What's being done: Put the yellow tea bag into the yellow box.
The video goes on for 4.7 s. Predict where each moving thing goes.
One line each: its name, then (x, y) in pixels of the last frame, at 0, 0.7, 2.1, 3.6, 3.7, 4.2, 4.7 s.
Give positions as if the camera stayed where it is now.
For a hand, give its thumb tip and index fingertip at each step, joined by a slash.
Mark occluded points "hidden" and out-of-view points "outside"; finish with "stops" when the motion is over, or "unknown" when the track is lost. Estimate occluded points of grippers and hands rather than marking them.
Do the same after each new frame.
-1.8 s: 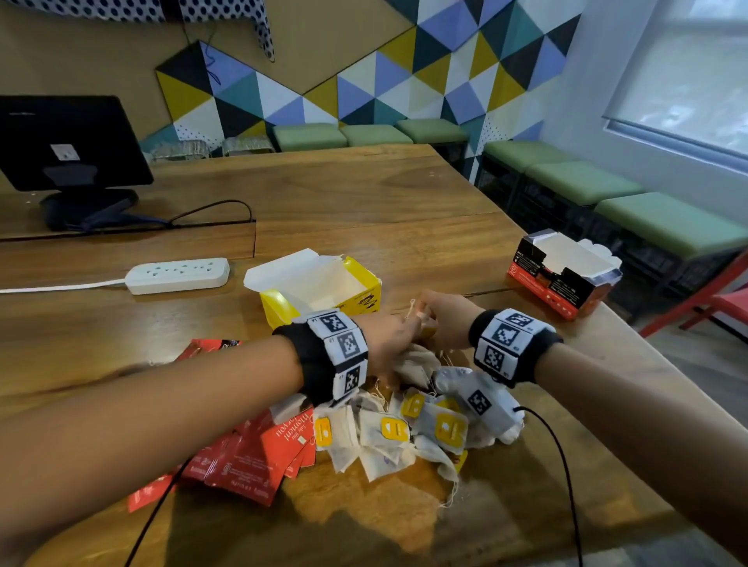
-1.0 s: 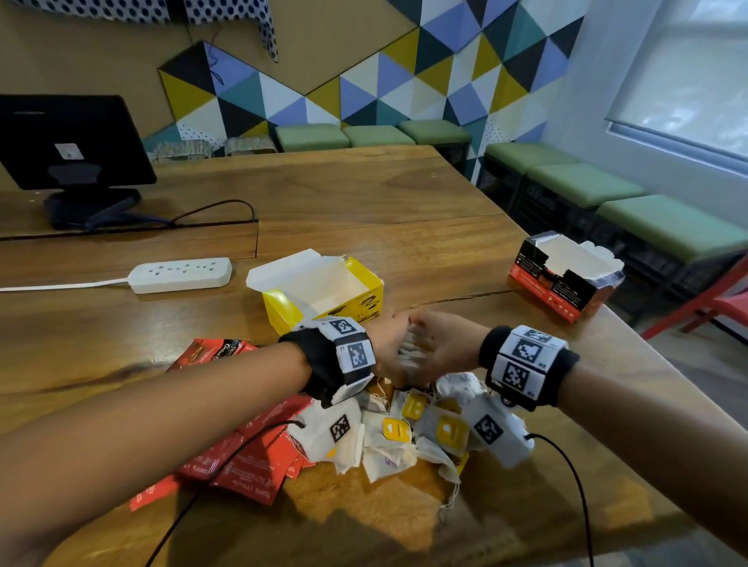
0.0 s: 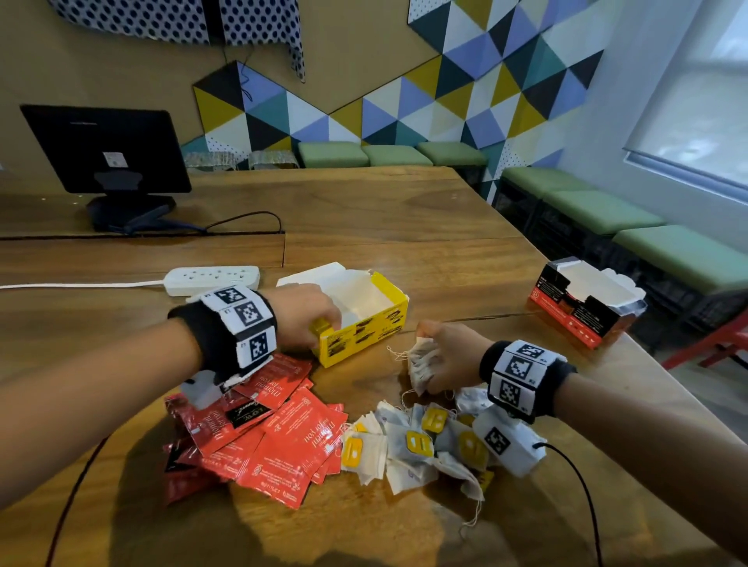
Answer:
yellow tea box: (354, 313) (346, 312) (336, 335) (353, 318) stops
bunch of yellow-tag tea bags: (422, 364) (413, 299) (339, 307) (330, 319) stops
bunch of yellow-tag tea bags: (460, 445) (460, 445) (460, 445) (464, 439) (468, 434) (487, 428) (483, 455)
handful of yellow-tag tea bags: (363, 452) (363, 452) (363, 452) (381, 447) (386, 444) (382, 466) (389, 475)
left hand: (328, 342)/(342, 326) (332, 339)/(348, 319) (299, 354)/(314, 352) (374, 461)/(390, 426) (385, 454)/(399, 423) (382, 451)/(395, 431) (383, 484)/(413, 466)
right hand: (424, 389)/(416, 342) (405, 320)/(394, 292) (337, 337)/(346, 296) (464, 444)/(477, 429) (466, 438)/(477, 426) (478, 432)/(470, 414) (480, 450)/(488, 434)

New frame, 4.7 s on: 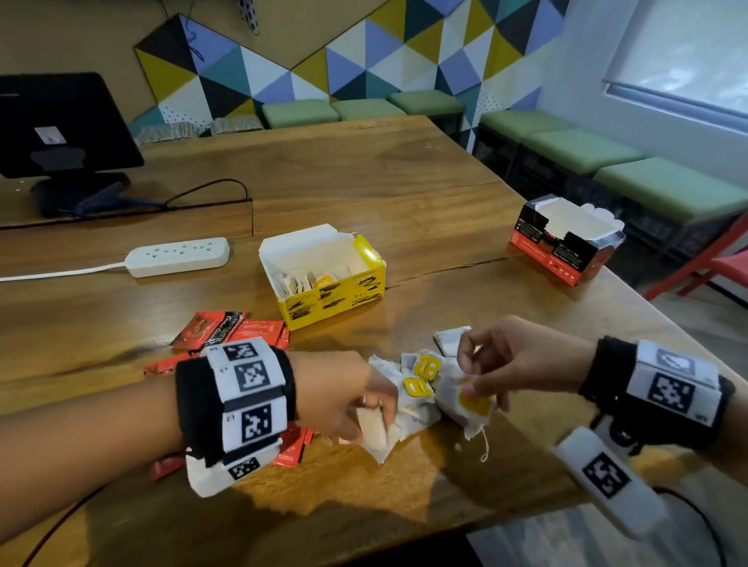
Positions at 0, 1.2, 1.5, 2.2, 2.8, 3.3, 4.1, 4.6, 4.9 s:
bunch of yellow-tag tea bags: (466, 397) (471, 379) (480, 380) (471, 401) (476, 404) (483, 410) (469, 342) (445, 353) (453, 323)
handful of yellow-tag tea bags: (376, 427) (407, 406) (412, 399) (411, 393) (411, 409) (415, 399) (439, 409) (431, 407) (400, 329)
left hand: (369, 436)/(399, 416) (414, 414)/(416, 390) (419, 402)/(410, 377) (417, 400)/(415, 380) (414, 417)/(445, 379) (416, 406)/(440, 366) (432, 414)/(451, 378) (428, 415)/(441, 382) (401, 346)/(399, 328)
right hand: (462, 393)/(469, 377) (465, 405)/(433, 350) (481, 378)/(462, 358) (474, 396)/(462, 383) (455, 431)/(457, 386) (465, 430)/(449, 388) (459, 357)/(456, 333) (440, 370)/(436, 340) (447, 329)/(454, 305)

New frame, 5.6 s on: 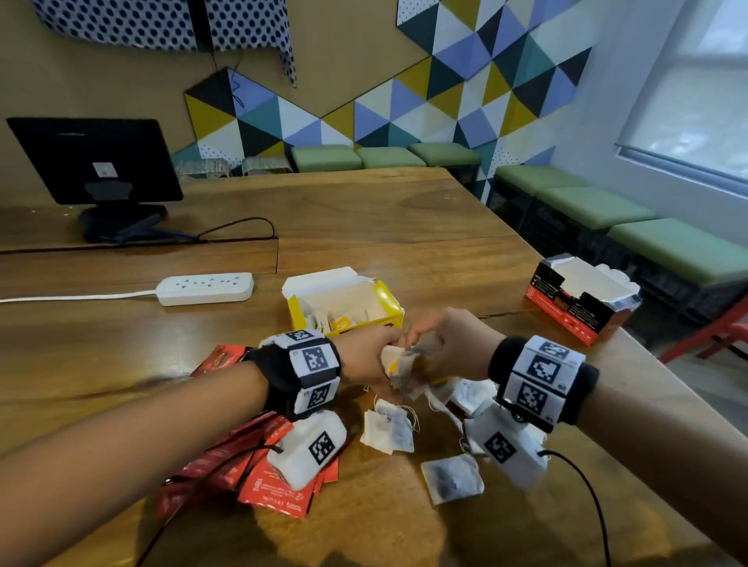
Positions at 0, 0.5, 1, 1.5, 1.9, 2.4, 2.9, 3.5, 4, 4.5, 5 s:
yellow tea box: (345, 305) (345, 305) (345, 305) (345, 305) (345, 305) (357, 322) (359, 326) (347, 328) (342, 332) (355, 325) (348, 326)
bunch of yellow-tag tea bags: (407, 366) (398, 359) (415, 390) (410, 373) (402, 382) (400, 388) (407, 267) (371, 288) (353, 313) (369, 311) (356, 320)
bunch of white tea bags: hidden hidden hidden hidden hidden hidden (460, 390) (460, 390) (460, 390) (460, 390) (486, 401)
left hand: (402, 396)/(406, 362) (379, 360)/(385, 344) (411, 402)/(420, 373) (407, 379)/(407, 341) (369, 305)/(379, 304) (360, 326)/(370, 323) (354, 327)/(362, 329) (360, 352)/(337, 348) (353, 358)/(351, 342) (357, 349)/(355, 315) (403, 428)/(407, 410)
right hand: (413, 372)/(407, 350) (412, 382)/(408, 353) (414, 365)/(407, 353) (398, 395)/(403, 365) (405, 401)/(391, 355) (406, 402)/(389, 368) (395, 270)/(390, 266) (361, 293)/(374, 268) (347, 318)/(363, 304) (385, 295)/(368, 300) (473, 392)/(443, 380)

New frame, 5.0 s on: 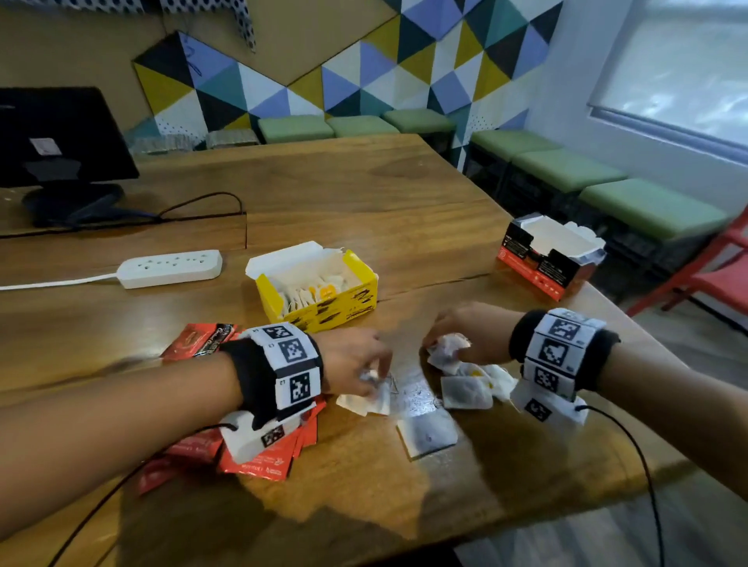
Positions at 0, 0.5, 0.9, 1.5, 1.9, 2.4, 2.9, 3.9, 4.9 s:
yellow tea box: (317, 291) (317, 291) (317, 291) (317, 291) (317, 291) (317, 291) (317, 291) (317, 291) (336, 298)
bunch of white tea bags: (449, 352) (465, 340) (460, 349) (468, 343) (503, 341) (489, 370) (486, 368) (447, 390) (408, 294)
handful of white tea bags: (366, 396) (368, 385) (368, 389) (375, 384) (395, 382) (430, 434) (471, 416) hidden hidden
left hand: (380, 391)/(384, 374) (385, 367)/(393, 364) (380, 383)/(367, 364) (377, 399)/(383, 352) (398, 394)/(403, 374) (430, 445)/(434, 400) (465, 422)/(467, 394) (447, 407)/(442, 343) (330, 281)/(343, 280)
right hand: (447, 352)/(419, 343) (457, 327)/(446, 315) (458, 344)/(456, 332) (462, 341)/(453, 317) (498, 341)/(490, 334) (473, 379)/(492, 369) (464, 382)/(473, 366) (430, 411)/(418, 341) (406, 311)/(401, 297)

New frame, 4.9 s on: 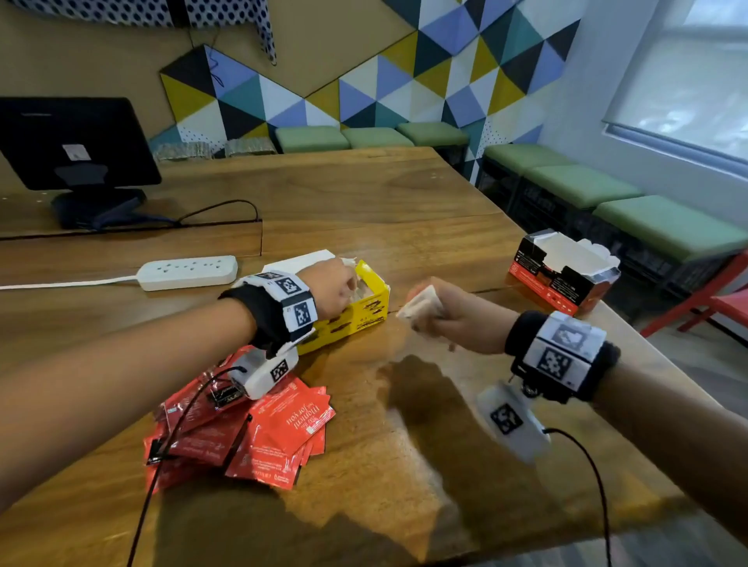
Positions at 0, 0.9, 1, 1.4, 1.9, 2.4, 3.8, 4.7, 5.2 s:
yellow tea box: (347, 306) (342, 310) (343, 313) (341, 322) (342, 312) (332, 312) (332, 308) (354, 300) (354, 310)
bunch of white tea bags: (420, 306) (382, 294) (383, 294) (386, 296) (391, 298) (345, 259) (339, 291) (339, 291) hidden
left hand: (342, 289)/(354, 289) (355, 304)/(360, 289) (357, 306)/(365, 294) (360, 305)/(370, 303) (351, 372)/(367, 314) (348, 363)/(349, 327) (326, 353)/(351, 302) (329, 328)/(307, 252) (341, 317)/(325, 251)
right hand: (416, 322)/(411, 308) (392, 312)/(373, 292) (394, 311)/(374, 291) (396, 309)/(381, 289) (398, 314)/(383, 294) (345, 266)/(337, 254) (353, 307)/(344, 305) (391, 264)/(397, 236) (377, 302)/(368, 269)

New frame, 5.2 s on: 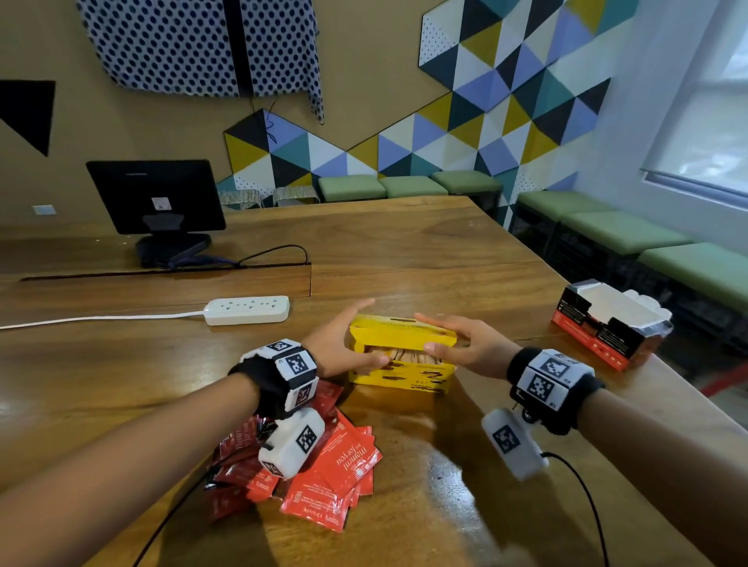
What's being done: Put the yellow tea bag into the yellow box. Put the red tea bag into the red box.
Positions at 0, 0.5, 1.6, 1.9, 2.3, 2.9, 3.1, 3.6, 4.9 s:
yellow tea box: (402, 353) (402, 352) (360, 316) stops
red and black tea box: (611, 325) (611, 325) (611, 325) (610, 324) (508, 349) (440, 362) (450, 370) stops
pile of red tea sachets: (306, 470) (306, 470) (306, 470) (306, 470) (306, 470) (306, 470) (282, 459) (271, 457) (273, 460)
left hand: (390, 359)/(374, 296) (381, 361)/(378, 324) (318, 353)/(320, 336) (327, 427)/(331, 380) (329, 432)/(330, 383) (274, 399)/(247, 368) (274, 401)/(244, 394) (291, 409)/(278, 416) (296, 450)/(267, 374)
right hand: (425, 347)/(415, 314) (424, 375)/(410, 338) (538, 306)/(532, 285) (610, 342)/(606, 320) (536, 362)/(511, 350) (432, 409)/(417, 388) (364, 501)/(347, 438) (317, 497)/(320, 448) (311, 418)/(302, 398)

